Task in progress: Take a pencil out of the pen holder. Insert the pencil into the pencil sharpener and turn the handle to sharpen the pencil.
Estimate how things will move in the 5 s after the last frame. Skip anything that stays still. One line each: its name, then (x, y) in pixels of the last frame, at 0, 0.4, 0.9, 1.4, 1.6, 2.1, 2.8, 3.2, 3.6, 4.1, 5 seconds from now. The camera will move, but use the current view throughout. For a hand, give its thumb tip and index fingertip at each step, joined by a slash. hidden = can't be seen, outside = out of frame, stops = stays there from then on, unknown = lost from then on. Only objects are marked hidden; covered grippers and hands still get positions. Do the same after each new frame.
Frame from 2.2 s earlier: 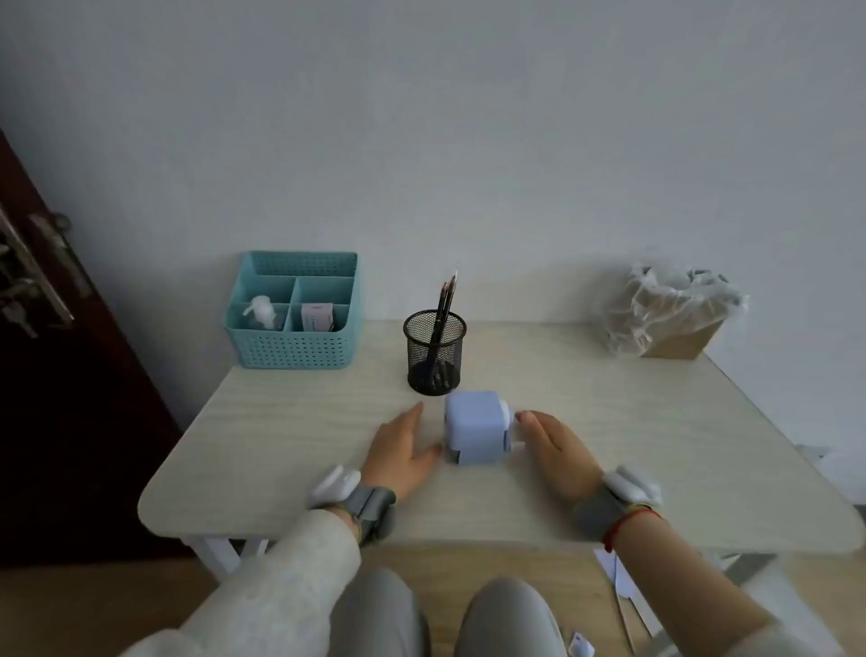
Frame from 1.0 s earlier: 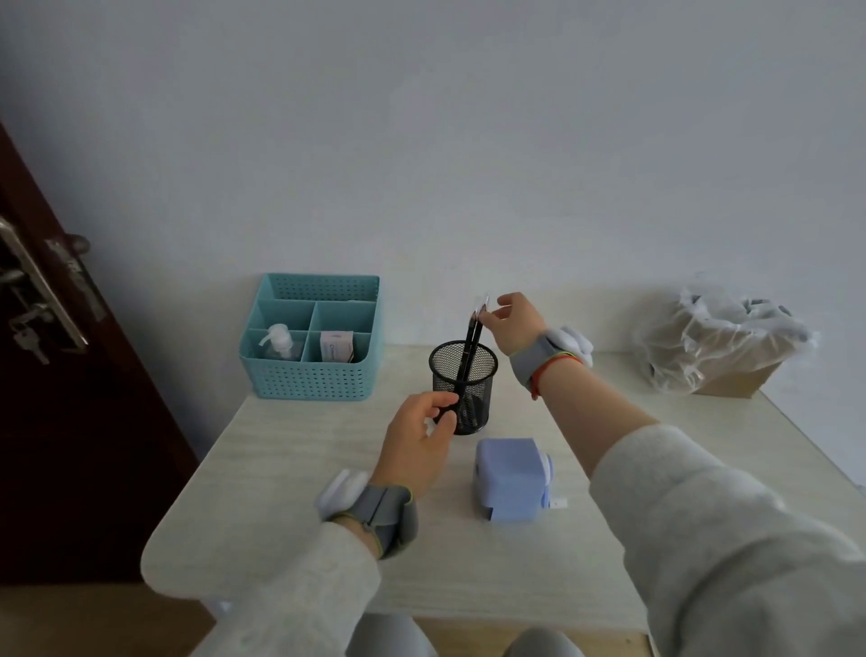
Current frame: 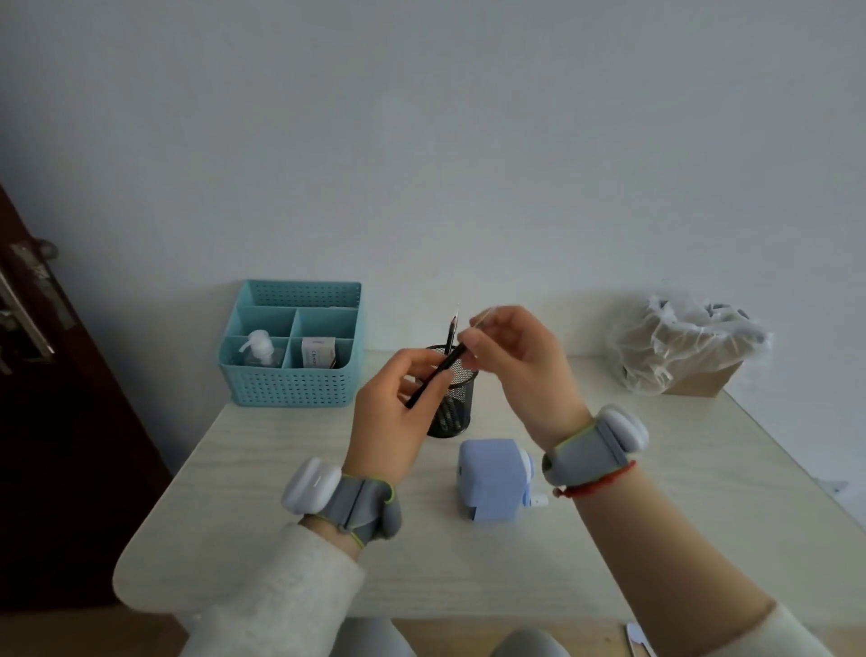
black pencil: (417, 396) (411, 446) (397, 442) (373, 478) (374, 478) (378, 473) (393, 466) (392, 467) (394, 464) (394, 466) (390, 478)
clear plastic pencil cap: (479, 318) (494, 415) (540, 401) (560, 453) stops
left hand: (449, 370)/(447, 357) (455, 435)/(460, 431) (432, 437)/(439, 432) (410, 475)/(417, 472) (411, 478)/(417, 473) (415, 473)/(421, 469) (423, 469)/(431, 464) (425, 468)/(430, 461) (425, 467)/(429, 460) (424, 468)/(428, 450) (471, 525)/(459, 473)
right hand: (467, 334)/(472, 327) (486, 417)/(489, 406) (539, 406)/(542, 391) (558, 453)/(554, 431) (564, 434)/(563, 404) (486, 492)/(487, 424) (482, 493)/(483, 431) (482, 494)/(481, 432) (482, 492)/(483, 430) (484, 493)/(488, 429) (535, 498)/(530, 486)

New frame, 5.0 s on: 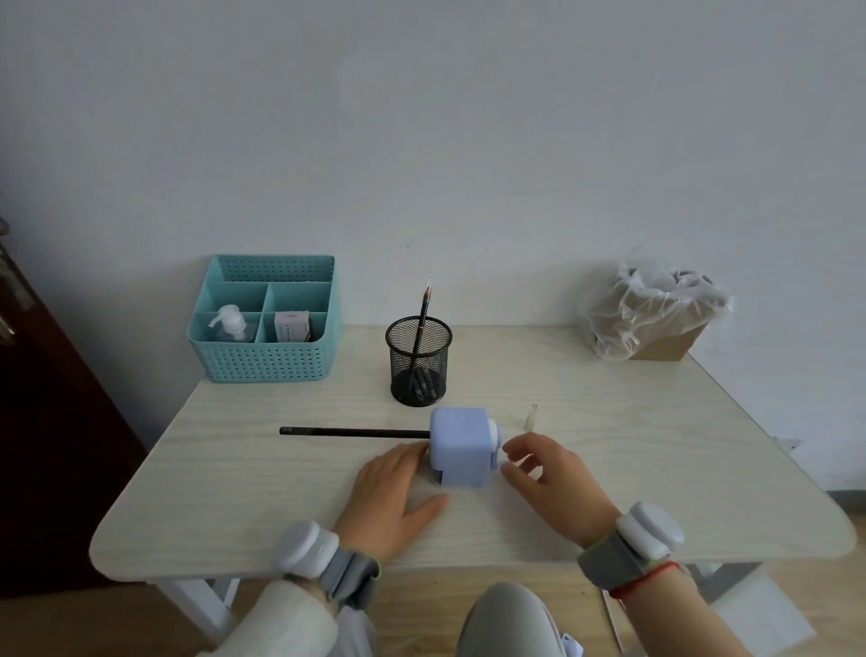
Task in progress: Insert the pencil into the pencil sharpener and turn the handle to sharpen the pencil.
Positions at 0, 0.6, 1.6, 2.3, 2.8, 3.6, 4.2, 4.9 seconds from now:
left hand: (444, 487)/(433, 440) (459, 481)/(443, 446) (454, 487)/(442, 454) (454, 488)/(442, 458) (457, 487)/(443, 453) (455, 487)/(444, 461) stops
right hand: (505, 460)/(500, 449) (512, 479)/(502, 470) (500, 445)/(493, 443) (507, 409)/(500, 410) (502, 467)/(496, 461) (494, 413)/(489, 414) (512, 461)/(508, 463) (503, 471)/(495, 471)

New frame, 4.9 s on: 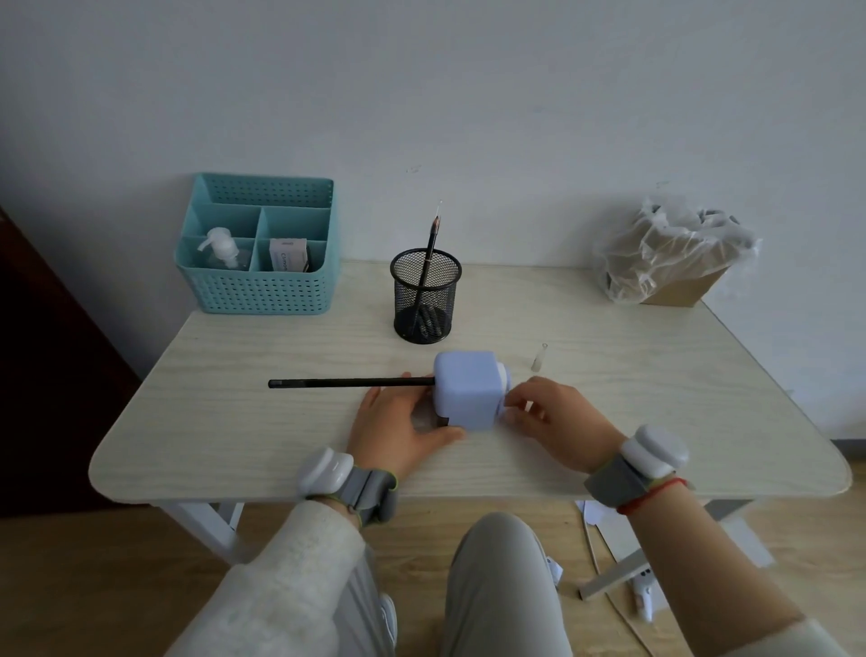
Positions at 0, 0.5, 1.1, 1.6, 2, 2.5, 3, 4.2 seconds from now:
right hand: (511, 407)/(503, 408) (523, 343)/(516, 347) (514, 416)/(507, 418) (514, 333)/(508, 335) (504, 356)/(496, 356) (515, 412)/(507, 411) (523, 342)/(515, 345) (506, 367)/(496, 361)

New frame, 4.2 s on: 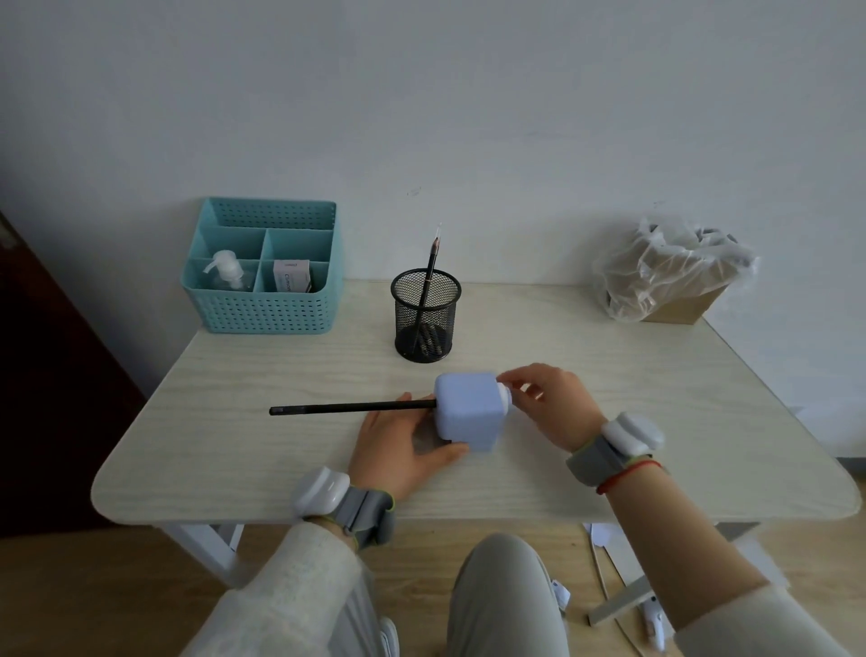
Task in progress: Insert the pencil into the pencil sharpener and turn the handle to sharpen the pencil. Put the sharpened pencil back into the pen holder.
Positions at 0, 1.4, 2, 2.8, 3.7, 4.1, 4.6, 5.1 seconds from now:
black pencil: (365, 406) (367, 404) (366, 405) (334, 405) (327, 426) (336, 419) (351, 415) (359, 421)
clear plastic pencil cap: (541, 376) (541, 376) (541, 376) (541, 376) (542, 372) (499, 336) (451, 361) (439, 377)
left hand: (465, 439)/(452, 414) (431, 406)/(430, 390) (431, 402)/(434, 400) (408, 398)/(404, 399) (381, 394)/(381, 403) (395, 388)/(398, 391) (412, 386)/(418, 386) (417, 390)/(426, 386)
right hand: (506, 386)/(496, 381) (442, 408)/(447, 364) (440, 409)/(446, 365) (439, 407)/(444, 365) (530, 372)/(537, 367) (498, 327)/(492, 322) (446, 359)/(439, 350) (434, 368)/(430, 366)

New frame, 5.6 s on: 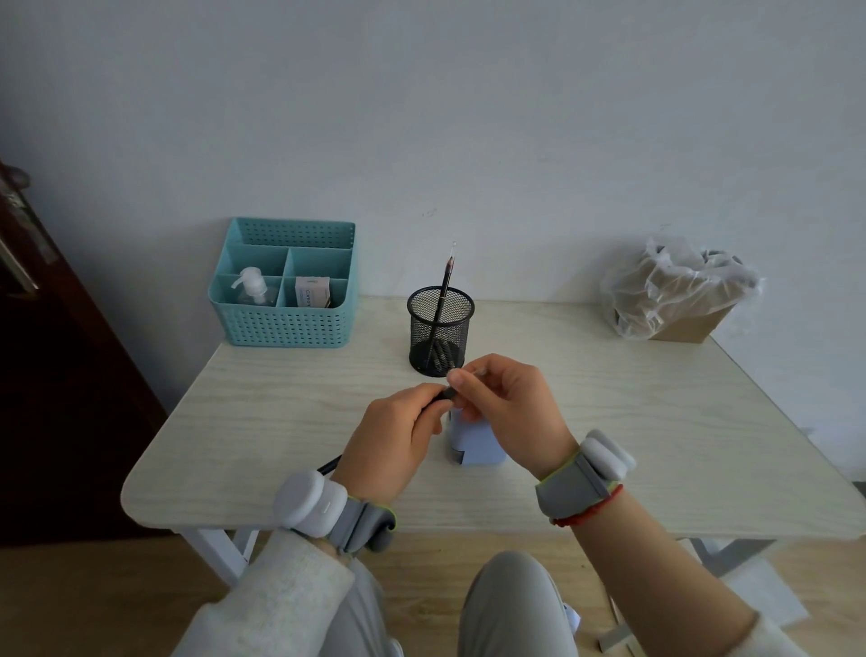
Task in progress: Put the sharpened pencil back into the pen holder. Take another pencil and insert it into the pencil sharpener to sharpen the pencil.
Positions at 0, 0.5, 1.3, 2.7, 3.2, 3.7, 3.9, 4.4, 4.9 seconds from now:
black pencil: (395, 427) (419, 375) (455, 298) (448, 313) stops
black pencil: (438, 312) (438, 312) (438, 312) (449, 270) (410, 280) (372, 401) (375, 405) (383, 399) (361, 402)
clear plastic pencil cap: (461, 385) (475, 321) (484, 226) hidden hidden hidden hidden hidden hidden
clear plastic pencil cap: (452, 255) (452, 255) (452, 255) (468, 208) (498, 241) (468, 390) (471, 395) (479, 394) (564, 392)
left hand: (446, 395)/(455, 393) (459, 346)/(474, 312) (454, 295)/(460, 280) (466, 239)/(464, 236) (463, 260)/(473, 247) (435, 395)/(446, 388) (436, 400)/(450, 394) (441, 399)/(456, 400) (405, 398)/(410, 394)
right hand: (449, 372)/(452, 384) (452, 337)/(449, 337) (474, 242)/(473, 242) (471, 238)/(472, 230) (499, 222)/(489, 235) (471, 385)/(465, 386) (476, 392)/(467, 390) (480, 389)/(473, 388) (565, 391)/(560, 389)

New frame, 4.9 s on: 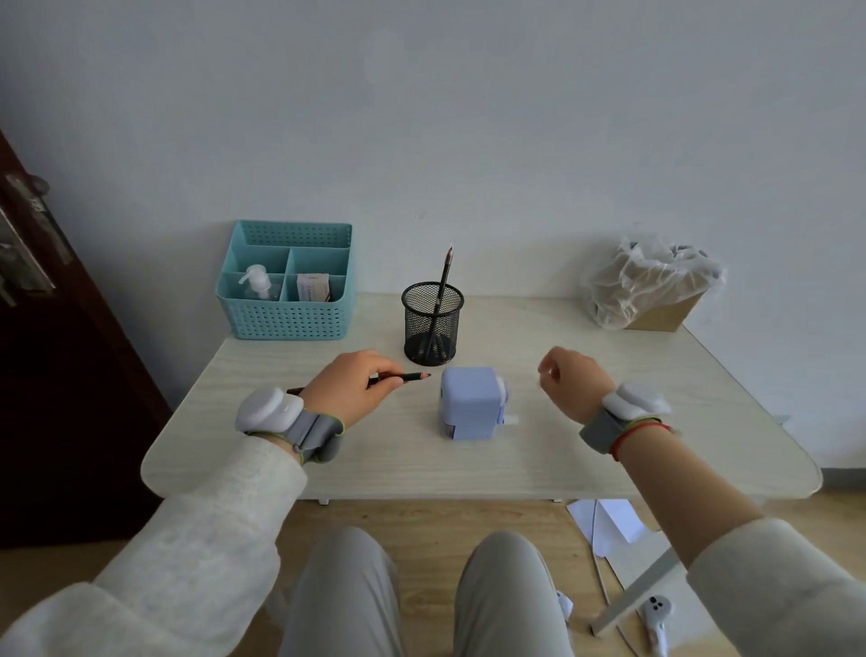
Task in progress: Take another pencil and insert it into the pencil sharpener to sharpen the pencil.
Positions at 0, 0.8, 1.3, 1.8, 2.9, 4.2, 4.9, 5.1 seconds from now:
black pencil: (360, 383) (372, 400) (387, 395) (392, 383) (381, 383) stops
lavender hand-crank pencil sharpener: (472, 401) (472, 401) (472, 400) (472, 399) (474, 400) (452, 406) stops
left hand: (400, 377)/(405, 375) (411, 396)/(418, 392) (423, 392)/(427, 390) (426, 385)/(430, 384) (435, 427)/(430, 436) (454, 431)/(439, 402) stops
right hand: (547, 372)/(543, 371) (514, 350)/(526, 333) (460, 410)/(459, 360) (458, 407)/(457, 359) (497, 401)/(501, 369) (502, 370)/(497, 366) (501, 435)/(494, 431) (504, 403)/(500, 401)

